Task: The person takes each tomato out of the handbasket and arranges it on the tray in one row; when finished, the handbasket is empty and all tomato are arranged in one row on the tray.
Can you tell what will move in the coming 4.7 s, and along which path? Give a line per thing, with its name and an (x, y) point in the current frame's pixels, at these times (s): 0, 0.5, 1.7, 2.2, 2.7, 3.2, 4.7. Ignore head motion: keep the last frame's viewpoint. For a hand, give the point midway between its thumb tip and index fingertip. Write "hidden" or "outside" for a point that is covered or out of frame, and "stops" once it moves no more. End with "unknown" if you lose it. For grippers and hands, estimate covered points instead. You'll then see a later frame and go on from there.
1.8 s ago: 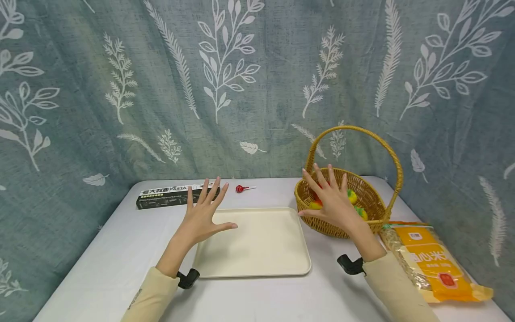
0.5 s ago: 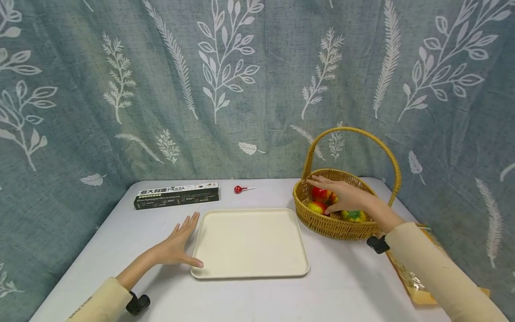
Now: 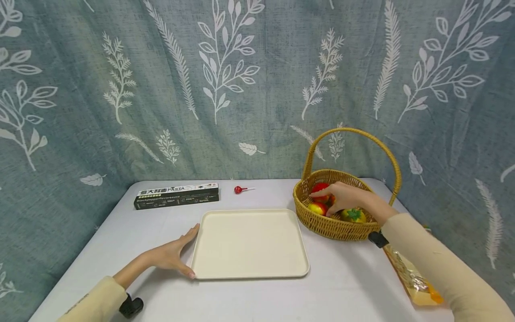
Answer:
yellow-red tomato with green stem: (317, 210) (317, 210) (322, 203) (317, 200) (305, 191) (278, 195) (221, 224)
right hand: (321, 205) (320, 207) (328, 195) (326, 192) (318, 187) (293, 191) (234, 217)

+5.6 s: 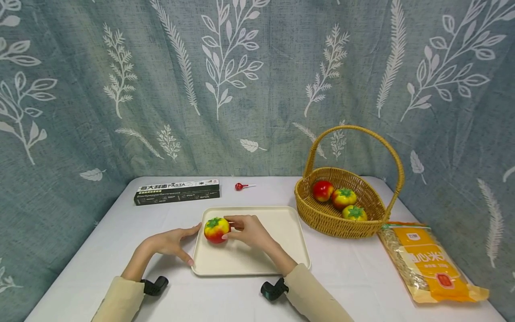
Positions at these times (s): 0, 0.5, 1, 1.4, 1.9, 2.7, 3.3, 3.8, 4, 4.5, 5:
right hand: (231, 225) (231, 227) (229, 227) (229, 228) (235, 223) (259, 223) (283, 203) (309, 191) (321, 186) (341, 183) (343, 179)

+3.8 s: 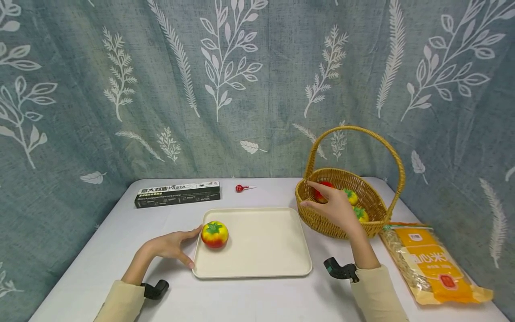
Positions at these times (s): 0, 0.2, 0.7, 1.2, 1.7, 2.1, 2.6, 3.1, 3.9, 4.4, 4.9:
yellow-red tomato with green stem: (348, 198) (348, 198) (348, 198) (348, 198) (348, 198) (348, 198) (346, 200) (346, 199) (346, 193) (345, 189) (340, 187)
right hand: (310, 192) (321, 187) (341, 184) (344, 179) (339, 180) (339, 185) (341, 192) (343, 194) (343, 187) (342, 183) (336, 181)

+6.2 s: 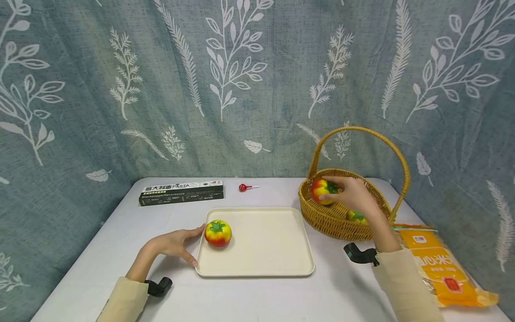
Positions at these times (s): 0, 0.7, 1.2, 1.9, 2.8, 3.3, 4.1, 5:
yellow-red tomato with green stem: (324, 191) (305, 200) (290, 206) (272, 212) (252, 227) (247, 232) stops
right hand: (325, 186) (308, 195) (292, 200) (274, 207) (254, 222) (248, 226) (249, 222) (267, 204)

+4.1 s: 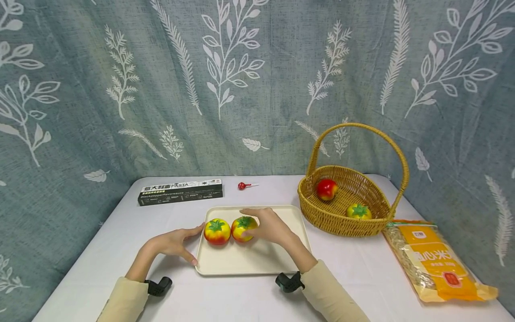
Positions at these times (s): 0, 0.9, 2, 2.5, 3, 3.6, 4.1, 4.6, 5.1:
right hand: (248, 220) (266, 202) (313, 184) (323, 184) (329, 177) (330, 175) (326, 178) stops

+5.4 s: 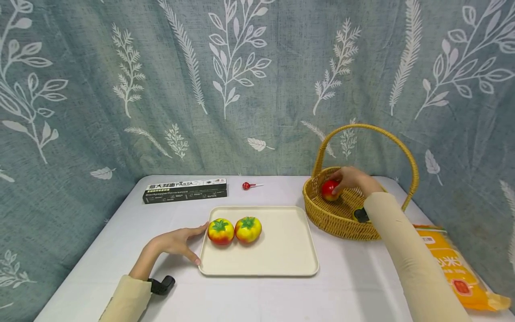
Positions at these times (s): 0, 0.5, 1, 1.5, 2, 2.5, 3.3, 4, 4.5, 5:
mostly red tomato: (332, 191) (332, 186) (330, 182) (327, 183) (324, 184) (316, 194) (298, 221) (296, 230) (290, 229) (283, 228)
right hand: (333, 184) (335, 181) (333, 179) (332, 179) (330, 181) (324, 191) (306, 217) (301, 226) (292, 223) (282, 220)

